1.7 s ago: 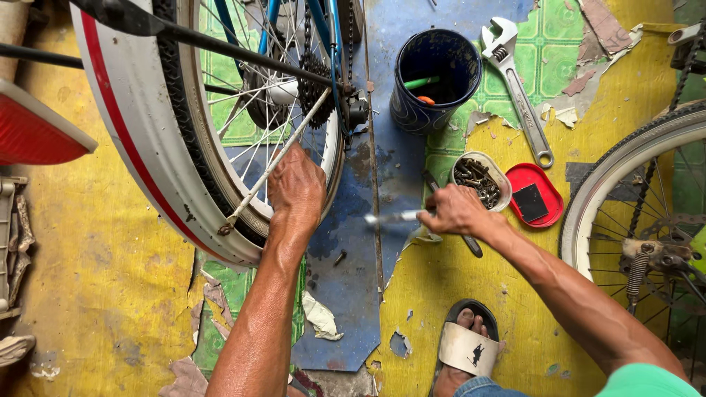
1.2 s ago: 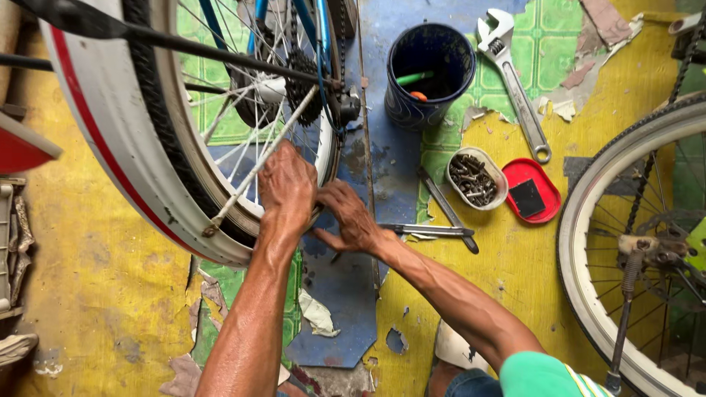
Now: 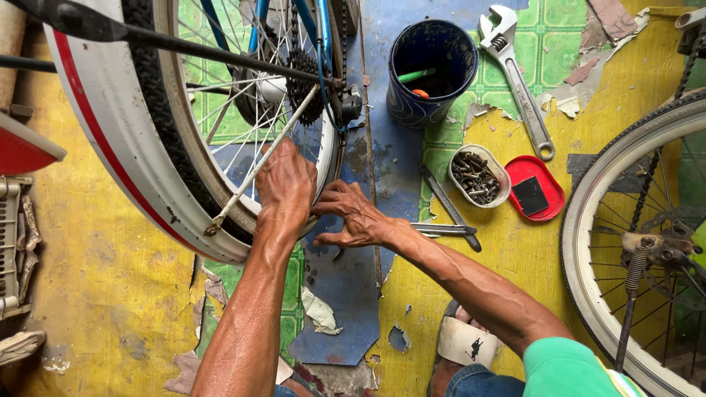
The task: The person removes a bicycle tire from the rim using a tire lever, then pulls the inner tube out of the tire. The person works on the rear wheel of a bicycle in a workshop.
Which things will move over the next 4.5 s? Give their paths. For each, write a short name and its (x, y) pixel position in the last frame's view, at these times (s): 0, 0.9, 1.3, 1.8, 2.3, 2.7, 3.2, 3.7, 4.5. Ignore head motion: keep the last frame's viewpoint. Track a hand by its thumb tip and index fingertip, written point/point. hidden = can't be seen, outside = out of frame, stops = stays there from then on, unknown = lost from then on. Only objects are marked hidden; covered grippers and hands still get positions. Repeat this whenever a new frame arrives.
right hand: (317, 247)/(313, 215) (320, 249)/(314, 222) (320, 248)/(312, 220) (319, 243)/(313, 219) (317, 250)/(313, 219) (319, 251)/(314, 222) (316, 249)/(309, 225) (320, 223)/(316, 205) (322, 232)/(320, 214)

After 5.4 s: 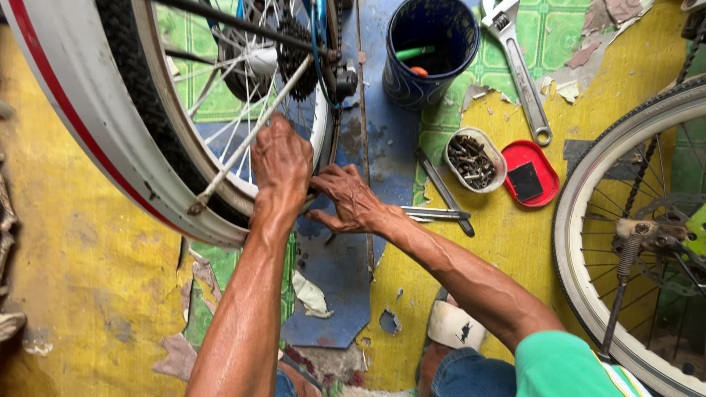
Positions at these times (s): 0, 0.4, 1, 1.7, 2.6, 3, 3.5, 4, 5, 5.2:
left hand: (291, 132)/(283, 130) (295, 138)/(284, 137) (288, 123)/(280, 120) (281, 133)/(280, 138) (285, 142)/(282, 144) (280, 133)/(286, 139) (284, 139)/(275, 135) (283, 127)/(283, 143) (283, 118)/(281, 133) (283, 113)/(281, 128)
right hand: (309, 218)/(307, 189) (306, 227)/(308, 205) (308, 206)/(320, 192) (295, 226)/(307, 212) (301, 222)/(309, 205) (299, 224)/(298, 202) (302, 220)/(312, 204) (298, 227)/(297, 202) (300, 204)/(298, 174) (302, 198)/(302, 170)

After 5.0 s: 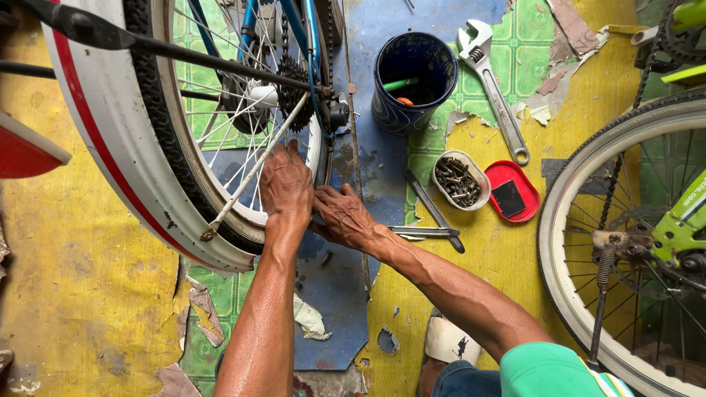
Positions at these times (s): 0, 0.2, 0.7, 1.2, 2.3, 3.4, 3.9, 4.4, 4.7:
left hand: (293, 148)/(290, 162) (294, 144)/(291, 158) (296, 144)/(292, 156) (300, 152)/(292, 164) (300, 146)/(292, 159) (295, 115)/(291, 130) (294, 135)/(295, 160) stops
right hand: (309, 227)/(307, 199) (311, 221)/(310, 196) (318, 229)/(311, 202) (320, 235)/(315, 208) (315, 229)/(313, 205) (321, 203)/(310, 194) (325, 227)/(312, 218) (316, 226)/(314, 216) (316, 227)/(311, 217)

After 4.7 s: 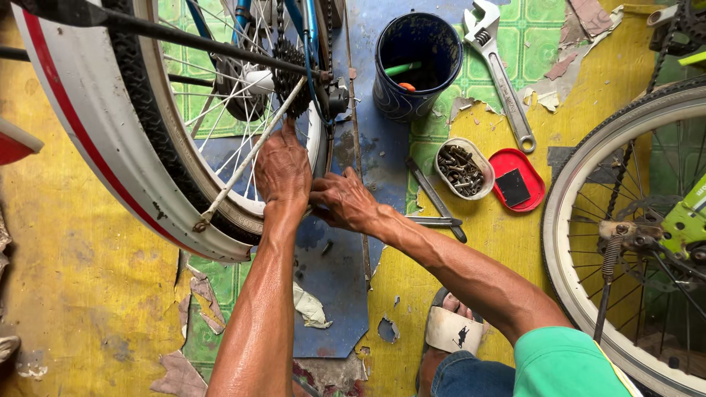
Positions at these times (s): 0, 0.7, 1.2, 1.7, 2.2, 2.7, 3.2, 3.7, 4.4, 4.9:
left hand: (288, 117)/(296, 146) (291, 124)/(295, 157) (290, 126)/(296, 158) (282, 126)/(288, 151) (278, 109)/(281, 138) (279, 117)/(279, 139) (274, 116)/(276, 133) (274, 123)/(287, 145) (276, 124)/(272, 126) (268, 114)/(272, 128)
right hand: (314, 214)/(309, 203) (312, 217)/(311, 204) (310, 237)/(314, 224) (302, 231)/(297, 212) (303, 202)/(302, 200) (315, 210)/(296, 200) (311, 204)/(307, 175) (310, 210)/(303, 183) (303, 187)/(298, 171) (302, 174)/(297, 161)

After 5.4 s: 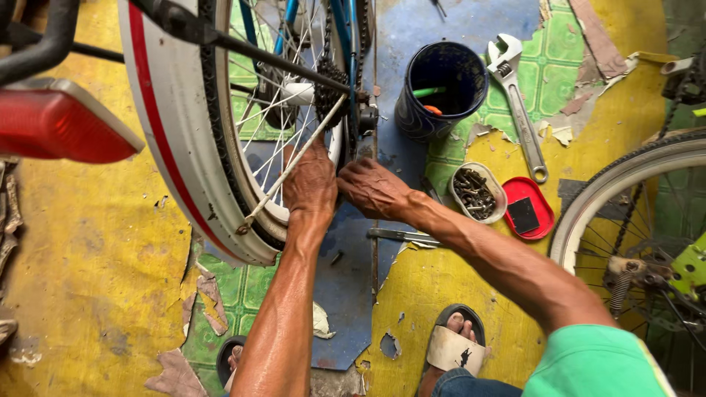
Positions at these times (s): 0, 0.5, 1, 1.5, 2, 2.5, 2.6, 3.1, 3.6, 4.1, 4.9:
flat silver tire lever: (413, 237) (413, 237) (413, 237) (413, 237) (413, 237) (413, 237) (413, 237) (416, 224) (401, 190) (383, 185) (375, 167)
left hand: (321, 141)/(315, 127) (319, 137)/(315, 154) (324, 128)/(322, 144) (324, 130)/(321, 144) (325, 133)/(322, 144) (324, 131)/(322, 146) (324, 130)/(322, 144) (320, 127)/(318, 143) (328, 132)/(326, 148) (327, 130)/(329, 152) (333, 125)/(334, 148)
right hand: (348, 196)/(340, 184) (345, 210)/(330, 197) (335, 215)/(330, 190) (334, 214)/(327, 192) (335, 224)/(328, 203) (337, 218)/(332, 203) (337, 220)/(334, 204) (405, 238)/(391, 207) (404, 209)/(407, 205) (378, 191)/(373, 187) (366, 178)/(367, 181)

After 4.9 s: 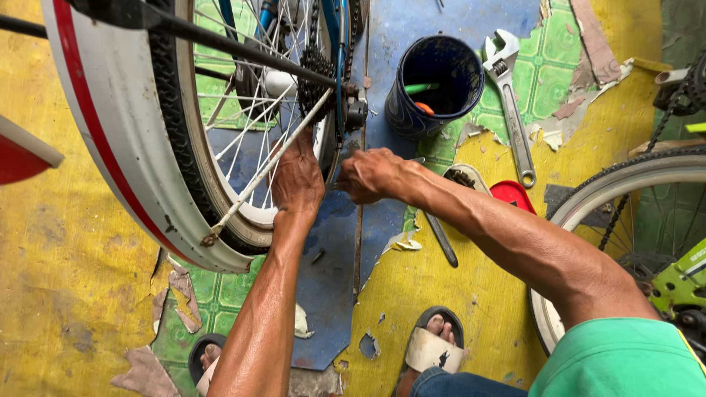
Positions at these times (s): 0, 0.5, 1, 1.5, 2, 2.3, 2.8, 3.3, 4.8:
flat silver tire lever: (347, 185) (349, 205) (384, 273) stops
blue bicycle's rear wheel with tire: (249, 114) (252, 111) (251, 119) (254, 115) (249, 114) (254, 116) (258, 127) (256, 128) (250, 129)
left hand: (306, 131)/(308, 153) (303, 149)/(303, 131) (299, 140)/(301, 141) (306, 129)/(306, 150) (308, 136)/(307, 134) (306, 139)/(309, 154) (307, 150)/(311, 176) (305, 148)/(309, 175) (300, 153)/(293, 127)
right hand: (342, 187)/(343, 190) (352, 206)/(344, 197) (383, 231)/(365, 203) (320, 222)/(314, 197) (316, 220)/(310, 201) (324, 234)/(326, 224) (318, 253)/(322, 241) (309, 254)/(315, 238) (308, 248)/(318, 233)

